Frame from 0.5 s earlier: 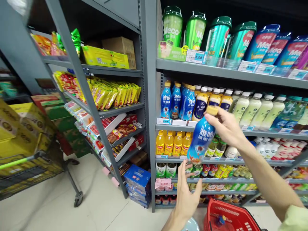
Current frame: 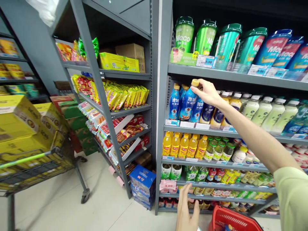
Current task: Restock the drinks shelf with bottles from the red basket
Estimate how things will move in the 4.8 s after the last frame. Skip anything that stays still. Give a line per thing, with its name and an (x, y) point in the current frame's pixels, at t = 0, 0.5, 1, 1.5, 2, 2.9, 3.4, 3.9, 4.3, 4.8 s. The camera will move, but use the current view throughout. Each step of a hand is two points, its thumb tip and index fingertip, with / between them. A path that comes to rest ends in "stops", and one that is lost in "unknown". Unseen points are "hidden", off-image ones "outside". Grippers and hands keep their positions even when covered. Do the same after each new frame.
blue iced coffee bottle with gold cap: (228, 228) (228, 228) (228, 228) (228, 228) (228, 228) (228, 228) outside outside outside (220, 220)
left hand: (192, 200)/(191, 184) (192, 203)/(192, 189) (194, 204)/(192, 192) unknown
right hand: (189, 88)/(192, 87) (186, 93)/(188, 89) (189, 95)/(190, 89) (226, 205)/(222, 208) outside (236, 226)/(239, 228) unknown

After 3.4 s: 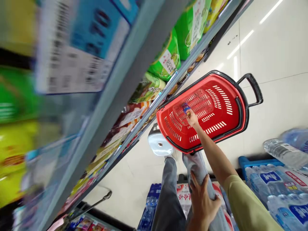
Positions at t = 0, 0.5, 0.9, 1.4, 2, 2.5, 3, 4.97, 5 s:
blue iced coffee bottle with gold cap: (188, 122) (196, 153) outside hidden hidden hidden hidden hidden hidden
left hand: (216, 198)/(207, 177) (185, 216)/(188, 203) outside unknown

